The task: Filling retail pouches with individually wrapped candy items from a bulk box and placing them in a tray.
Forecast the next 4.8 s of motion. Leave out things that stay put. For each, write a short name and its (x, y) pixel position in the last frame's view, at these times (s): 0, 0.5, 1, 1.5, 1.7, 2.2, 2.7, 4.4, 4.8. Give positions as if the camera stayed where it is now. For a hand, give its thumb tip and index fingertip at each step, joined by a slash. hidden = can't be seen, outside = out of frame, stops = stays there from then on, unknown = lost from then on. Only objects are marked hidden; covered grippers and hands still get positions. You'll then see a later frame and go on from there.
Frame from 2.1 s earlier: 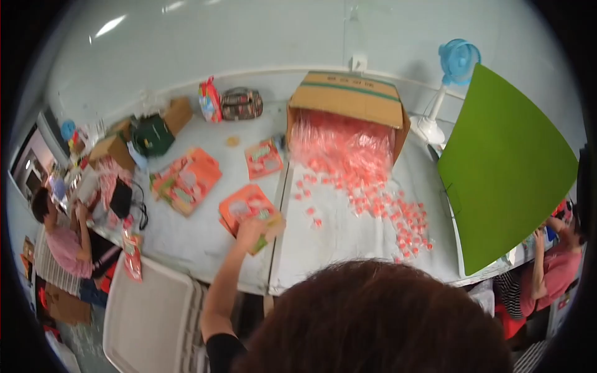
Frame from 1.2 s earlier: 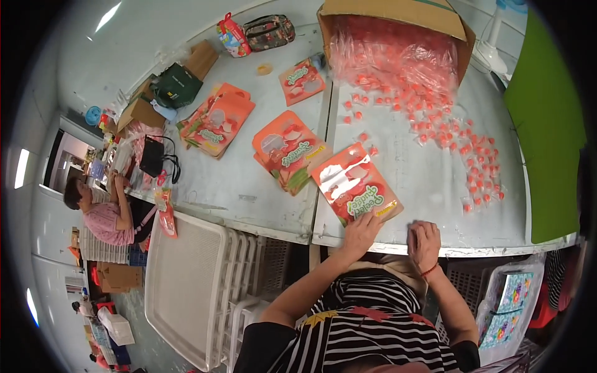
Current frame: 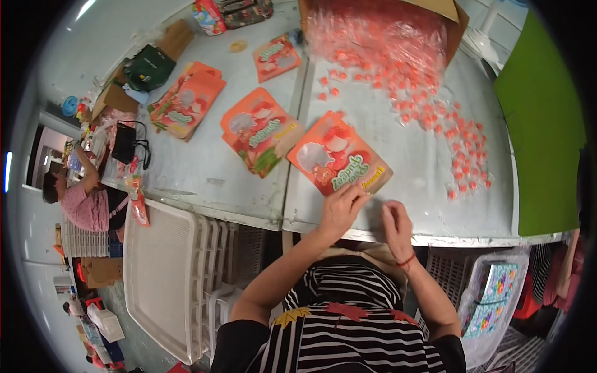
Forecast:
orange retail candy pouch: (340, 159) (343, 173) (347, 167) (347, 159) (349, 160) (355, 179) (368, 202) (320, 201) (306, 204)
left hand: (366, 197)/(361, 194) (369, 202)/(365, 203) (371, 197)/(374, 187) (359, 182)/(364, 168) (368, 191)/(373, 174) (384, 207)/(392, 191) (384, 238)/(405, 189) (338, 208)/(333, 173) (323, 205)/(319, 170)
right hand: (384, 210)/(384, 207) (380, 199)/(371, 206) (372, 196)/(370, 195) (377, 194)/(388, 189) (369, 198)/(370, 197) (381, 183)/(370, 177) (382, 189)/(372, 176) (415, 171)/(433, 158) (406, 153)/(410, 142)

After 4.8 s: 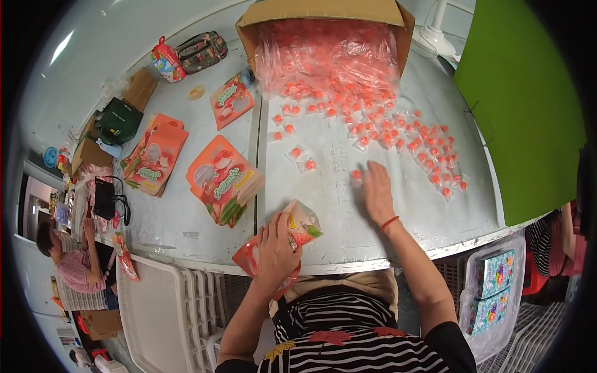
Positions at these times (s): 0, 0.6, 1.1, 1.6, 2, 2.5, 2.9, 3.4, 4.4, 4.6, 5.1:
orange retail candy pouch: (278, 247) (264, 257) (261, 251) (264, 261) (257, 263) (256, 259) (255, 260) stops
left hand: (296, 244)/(285, 212) (285, 248)/(270, 218) (282, 255)/(267, 227) (282, 254)/(264, 225) (275, 259)/(254, 229) (273, 257)/(253, 228) (271, 259)/(250, 229) (268, 259)/(249, 232) stops
right hand: (373, 175)/(377, 162) (351, 191)/(360, 167) (382, 179)/(381, 167) (352, 201)/(363, 177) (314, 168)/(309, 152) (377, 143)/(358, 141) (321, 203)/(321, 172) (389, 156)/(373, 154) (298, 134)/(294, 124) (307, 128)/(303, 117) (323, 140)/(320, 128)

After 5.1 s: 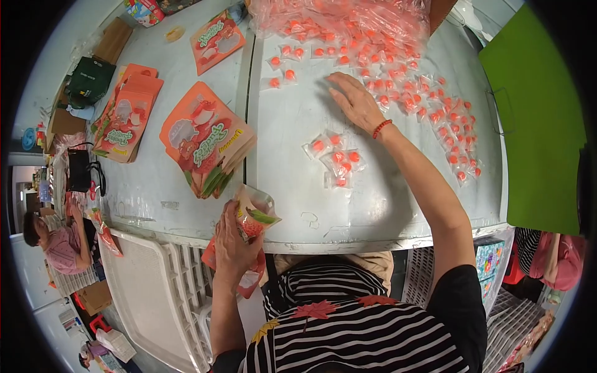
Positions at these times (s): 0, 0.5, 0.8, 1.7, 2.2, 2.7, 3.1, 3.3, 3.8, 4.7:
bunch of wrapped red candies: (335, 158) (335, 158) (334, 155) (311, 176) (311, 176) (311, 176) (311, 176) (311, 176) (300, 179) (305, 176)
right hand: (331, 91)/(327, 78) (300, 89)/(295, 73) (327, 172)/(330, 131) (375, 107)/(383, 89) (430, 104)/(425, 97) (424, 101)/(414, 93) (405, 106)/(397, 97) (380, 114)/(377, 101) (314, 156)/(312, 139) (397, 97)/(396, 85)

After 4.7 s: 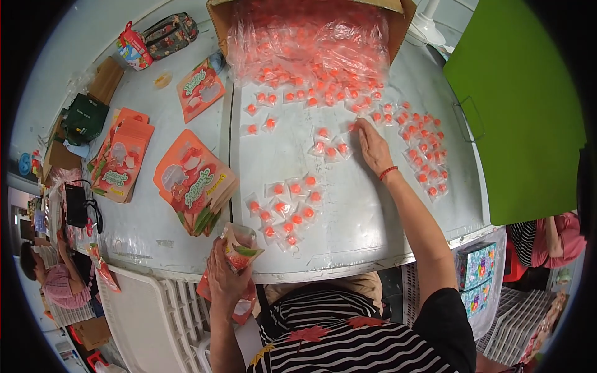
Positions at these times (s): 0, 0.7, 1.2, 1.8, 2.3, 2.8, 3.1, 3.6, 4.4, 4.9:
orange retail candy pouch: (232, 269) (231, 270) (228, 270) (231, 272) (268, 246) (270, 242) (270, 234) (267, 222) (228, 243) (247, 216)
bunch of wrapped red candies: (285, 213) (285, 213) (285, 213) (285, 213) (288, 197) (284, 187) (281, 192) hidden hidden hidden
small bunch of wrapped red candies: (329, 147) (329, 147) (329, 142) (359, 169) (328, 205) (327, 215) (327, 223) (325, 236) (280, 194) (267, 170)
left hand: (248, 264)/(222, 238) (247, 264)/(221, 238) (245, 267)/(220, 239) (252, 270)/(237, 238) (296, 242)/(274, 205) (305, 234)/(284, 197) (299, 225)/(265, 190) (287, 225)/(239, 193) (253, 247)/(196, 226) (273, 227)/(224, 206)
right hand: (365, 128)/(364, 118) (359, 121)/(353, 106) (319, 147)/(321, 125) (345, 164)/(351, 153) (313, 186)/(313, 179) (292, 189)/(291, 189) (281, 180)/(276, 171) (317, 158)/(306, 142) (269, 201)/(269, 186) (295, 124)/(275, 138)

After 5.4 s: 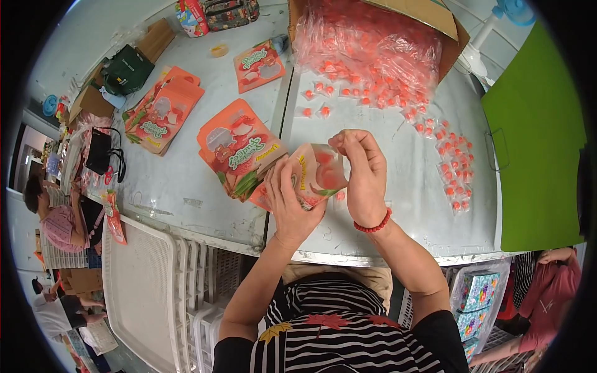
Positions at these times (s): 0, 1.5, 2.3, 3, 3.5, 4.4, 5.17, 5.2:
orange retail candy pouch: (303, 180) (304, 199) (318, 181) (340, 205) (327, 212) (338, 223) (350, 225) (351, 224)
left hand: (322, 192)/(289, 161) (329, 214)/(296, 179) (349, 197)/(309, 166) (324, 184)/(325, 161) (295, 178)/(304, 186) (308, 192)/(318, 179) (353, 215)/(343, 205) (352, 215)/(342, 205)
right hand: (353, 134)/(338, 137) (369, 209)/(368, 193) (349, 150)/(349, 145) (347, 226)/(363, 214) (364, 215)/(386, 197) (374, 195)/(366, 193) (362, 208)/(366, 205) (362, 208)/(366, 204)

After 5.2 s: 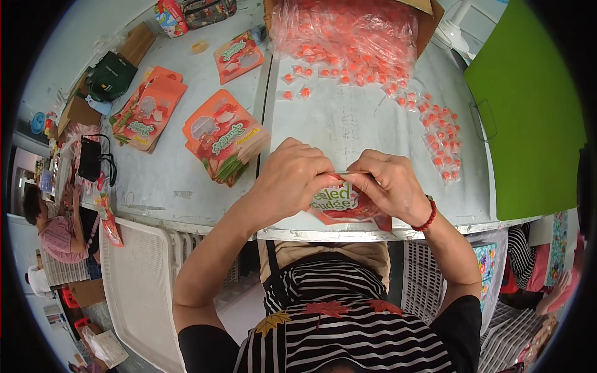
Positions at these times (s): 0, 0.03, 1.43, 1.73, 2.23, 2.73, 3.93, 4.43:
orange retail candy pouch: (338, 196) (338, 195) (334, 181) (327, 189) (320, 192) (298, 139) (189, 223) (149, 172)
left hand: (339, 185)/(329, 177) (339, 185)/(328, 177) (326, 191)/(326, 171) (308, 172)/(315, 163) (291, 176)/(299, 165) (275, 176)/(236, 148) (181, 217)/(173, 214) (219, 197)/(159, 191)
right hand: (348, 178)/(352, 176) (348, 178)/(352, 175) (356, 181)/(350, 168) (352, 177)/(347, 165) (353, 183)/(348, 184) (341, 130)/(336, 139) (178, 204)/(185, 199) (159, 155)/(157, 154)

